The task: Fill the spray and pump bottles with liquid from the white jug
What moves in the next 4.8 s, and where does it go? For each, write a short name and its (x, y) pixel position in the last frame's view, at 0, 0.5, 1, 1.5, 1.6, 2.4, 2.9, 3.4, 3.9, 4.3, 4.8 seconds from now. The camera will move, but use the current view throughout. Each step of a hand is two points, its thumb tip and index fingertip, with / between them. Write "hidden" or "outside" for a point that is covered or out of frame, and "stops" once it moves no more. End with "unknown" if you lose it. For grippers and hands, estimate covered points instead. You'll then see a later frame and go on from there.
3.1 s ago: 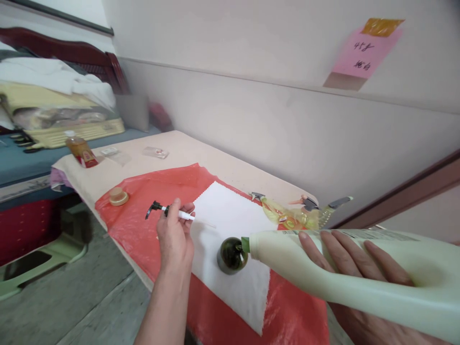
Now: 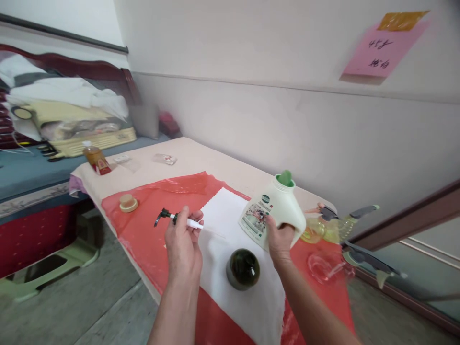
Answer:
dark green bottle: (243, 269) (243, 269) (248, 268) (267, 275) (269, 277) (293, 303) (295, 311) (302, 324) (291, 303) stops
black pump head with white tube: (177, 219) (203, 224) (237, 233) (236, 231) (239, 232) (258, 242) (259, 245) (263, 249) (272, 243) stops
left hand: (186, 207)/(189, 212) (213, 214)/(213, 218) (252, 226)/(247, 232) (250, 227)/(247, 232) (256, 231)/(251, 236) (269, 242)/(277, 249) (268, 245)/(278, 251) (270, 249)/(285, 253) (271, 240)/(275, 241) (272, 240)/(273, 241) (271, 239)/(271, 238)
right hand: (268, 213)/(277, 209) (262, 276)/(269, 250) (242, 287)/(253, 249) (258, 290)/(272, 254) (260, 288)/(274, 254) (286, 298)/(275, 256) (293, 298)/(269, 264) (304, 292)/(274, 276) (298, 285)/(273, 257) (294, 287)/(272, 260) (293, 287)/(271, 259)

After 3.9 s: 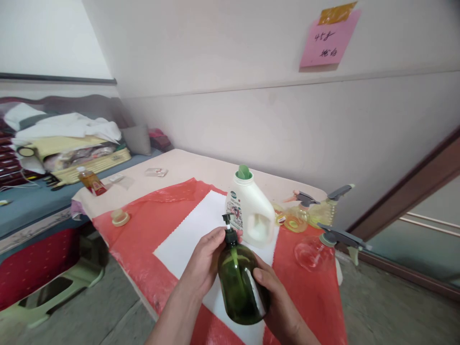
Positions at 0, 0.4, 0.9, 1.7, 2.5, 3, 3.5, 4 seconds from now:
dark green bottle: (241, 284) (241, 284) (241, 284) (245, 291) (247, 297) (241, 291) (250, 299) (249, 303)
black pump head with white tube: (230, 233) (229, 233) (228, 233) (231, 236) (230, 240) (227, 238) (234, 238) (230, 242)
left hand: (226, 229)/(235, 231) (227, 230)/(234, 231) (226, 229)/(233, 229) (228, 233)/(236, 231) (229, 239)/(237, 239) (229, 238)/(233, 235) (231, 239)/(240, 237) (232, 244)/(241, 244)
right hand: (253, 268)/(237, 247) (250, 270)/(236, 250) (250, 271)/(236, 249) (259, 264)/(242, 263) (261, 268)/(239, 268) (252, 278)/(237, 255) (266, 267)/(238, 272) (263, 274)/(236, 282)

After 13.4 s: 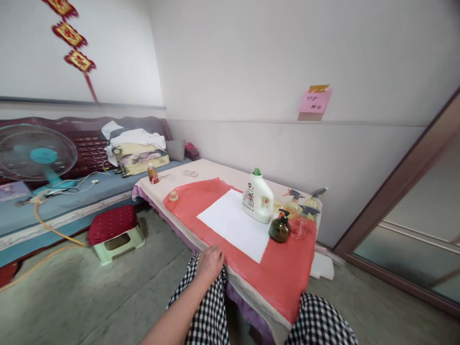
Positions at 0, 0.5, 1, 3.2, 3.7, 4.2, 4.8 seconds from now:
left hand: (221, 252)/(221, 257) (220, 251)/(221, 258) (225, 251)/(222, 258) (225, 256)/(227, 255) (237, 267)/(227, 241) (237, 270)/(220, 242) (238, 267)/(223, 241)

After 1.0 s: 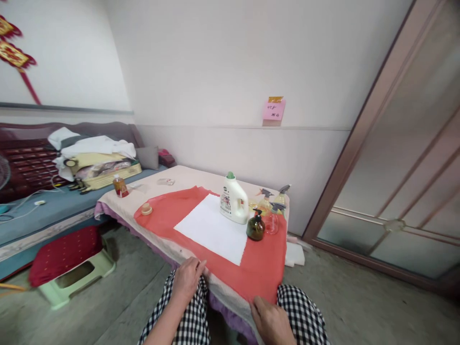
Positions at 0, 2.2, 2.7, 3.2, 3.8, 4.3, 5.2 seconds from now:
left hand: (203, 262)/(201, 270) (204, 267)/(206, 266) (216, 277)/(203, 251) (214, 281)/(196, 254) (216, 277)/(199, 252) (222, 271)/(223, 259) (260, 216)/(258, 216)

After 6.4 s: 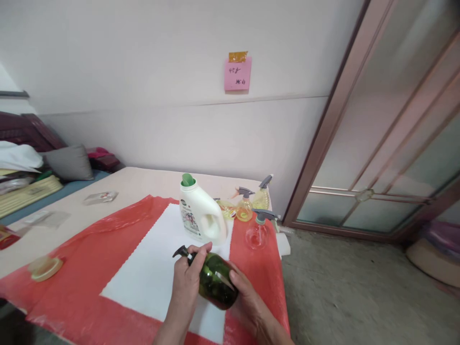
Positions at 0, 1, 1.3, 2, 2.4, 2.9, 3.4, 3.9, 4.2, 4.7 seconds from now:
dark green bottle: (216, 280) (211, 275) (210, 275) (212, 281) (210, 277) (209, 274) (215, 276) (228, 272) (229, 222) (209, 176)
black pump head with white tube: (188, 255) (180, 251) (178, 250) (181, 253) (175, 253) (175, 249) (173, 249) (141, 250) stops
left hand: (204, 248)/(209, 248) (195, 243)/(199, 247) (194, 242)/(196, 250) (196, 247)/(199, 254) (192, 243)/(194, 250) (191, 242)/(196, 248) (185, 238)/(188, 245) (143, 237)/(150, 243) (152, 235)/(153, 238) (155, 235)/(155, 237)
right hand: (232, 271)/(218, 263) (225, 270)/(214, 263) (228, 270)/(219, 259) (230, 262)/(206, 269) (227, 289)/(222, 260) (228, 276)/(215, 259) (229, 285)/(227, 259) (242, 267)/(233, 264) (239, 217)/(235, 212) (208, 168)/(213, 167)

